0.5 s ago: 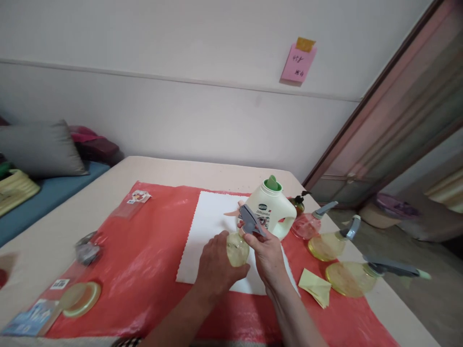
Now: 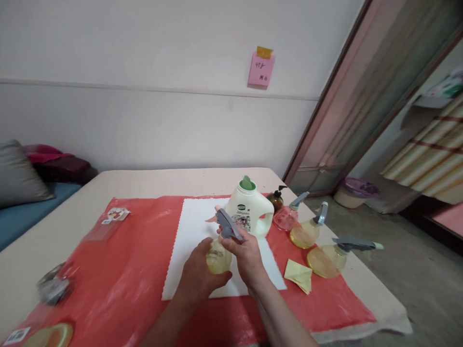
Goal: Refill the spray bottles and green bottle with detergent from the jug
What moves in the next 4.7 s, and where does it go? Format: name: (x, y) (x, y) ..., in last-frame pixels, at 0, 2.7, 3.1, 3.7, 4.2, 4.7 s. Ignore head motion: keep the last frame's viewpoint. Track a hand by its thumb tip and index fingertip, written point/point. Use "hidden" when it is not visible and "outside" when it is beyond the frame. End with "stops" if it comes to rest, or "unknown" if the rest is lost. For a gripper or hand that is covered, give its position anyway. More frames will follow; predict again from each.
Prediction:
white detergent jug with green spout: (247, 209) (247, 209) (236, 215) (209, 238) (203, 237) (203, 237)
translucent yellow spray bottle: (218, 256) (259, 230) (279, 241) stops
gray trigger spray head with dip tube: (228, 225) (291, 221) stops
left hand: (224, 271)/(213, 241) (198, 260)/(198, 252) (200, 293)/(205, 280) (194, 294)/(194, 286) (180, 279)/(178, 282) (153, 340)/(160, 342)
right hand: (220, 238)/(220, 230) (262, 205)/(266, 198) (246, 202)/(248, 198) (223, 248)/(224, 222) (247, 274)/(247, 269) (246, 297)/(248, 289)

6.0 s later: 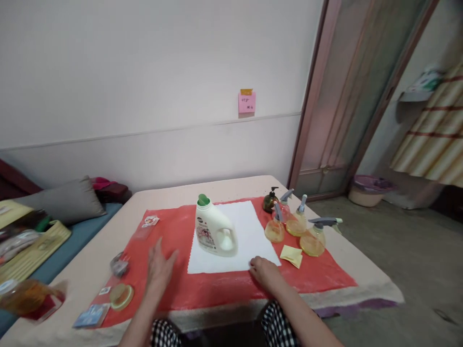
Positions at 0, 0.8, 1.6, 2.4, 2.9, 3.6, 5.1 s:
white detergent jug with green spout: (213, 228) (213, 228) (213, 228) (218, 223) (224, 199) stops
left hand: (173, 248)/(160, 238) (201, 234)/(190, 227) (200, 233)/(188, 228) (210, 270)/(213, 267) unknown
right hand: (247, 272)/(250, 266) (247, 257)/(244, 238) (246, 256)/(242, 242) (228, 219)/(231, 220) (231, 196)/(235, 195) (230, 256)/(233, 251) unknown

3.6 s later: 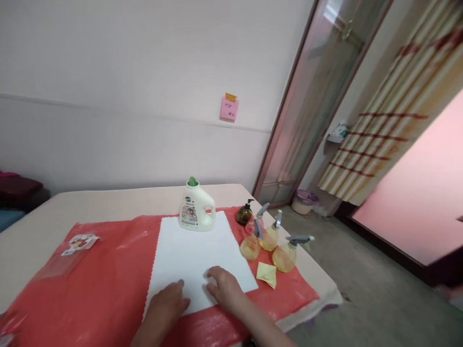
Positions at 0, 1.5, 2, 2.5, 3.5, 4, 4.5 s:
white detergent jug with green spout: (195, 208) (195, 208) (195, 208) (197, 208) (181, 247) (188, 243) (186, 247)
left hand: (182, 299)/(184, 287) (183, 301)/(184, 286) (185, 301)/(185, 285) (183, 291)/(184, 275) (170, 278)/(168, 271) (170, 256)/(166, 249) (163, 252)/(160, 247)

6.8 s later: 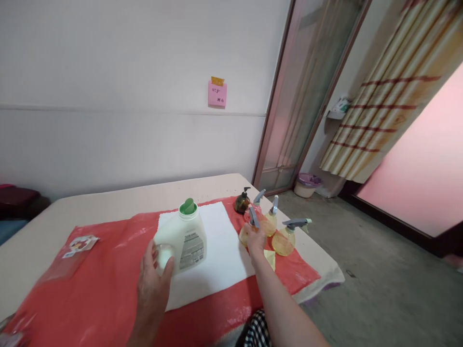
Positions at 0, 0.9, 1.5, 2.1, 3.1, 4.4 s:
translucent yellow spray bottle: (246, 236) (232, 237) (233, 235) (233, 235) (233, 235) (228, 243)
gray trigger spray head with dip tube: (253, 217) (235, 218) (235, 217) (235, 217) (235, 217) (245, 215)
left hand: (170, 253)/(151, 240) (169, 254)/(150, 242) (169, 253)/(150, 242) (179, 261)/(152, 243) (181, 257)/(147, 245) (220, 273)/(201, 248)
right hand: (247, 219)/(252, 217) (229, 223)/(231, 221) (237, 220)/(242, 215) (214, 246)/(217, 220) (214, 249)/(214, 216) (236, 222)/(238, 221)

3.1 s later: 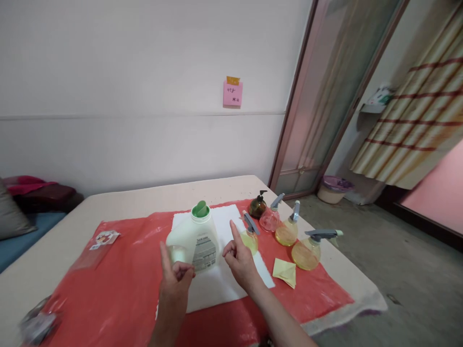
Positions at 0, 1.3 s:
translucent yellow spray bottle: (249, 241) (242, 251)
gray trigger spray head with dip tube: (250, 223) (261, 221)
left hand: (193, 261)/(161, 245) (233, 283)/(213, 253)
right hand: (227, 255)/(228, 220) (252, 228)/(253, 227)

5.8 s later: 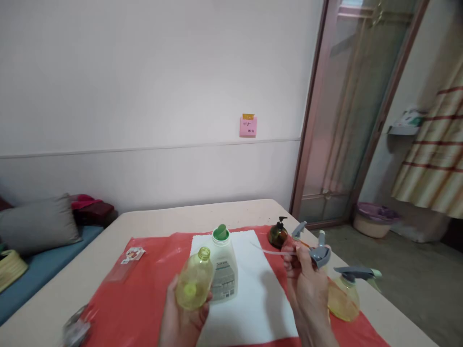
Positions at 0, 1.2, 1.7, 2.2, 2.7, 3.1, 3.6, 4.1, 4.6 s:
translucent yellow spray bottle: (195, 280) hidden (191, 231) (192, 227) (195, 222) (197, 220) (199, 218) (205, 214) (206, 214)
gray trigger spray head with dip tube: (318, 254) (302, 253) (303, 252) (305, 253) stops
right hand: (297, 243)/(295, 245) (287, 244)/(283, 248) (289, 244)/(284, 248) (291, 243)/(287, 248) stops

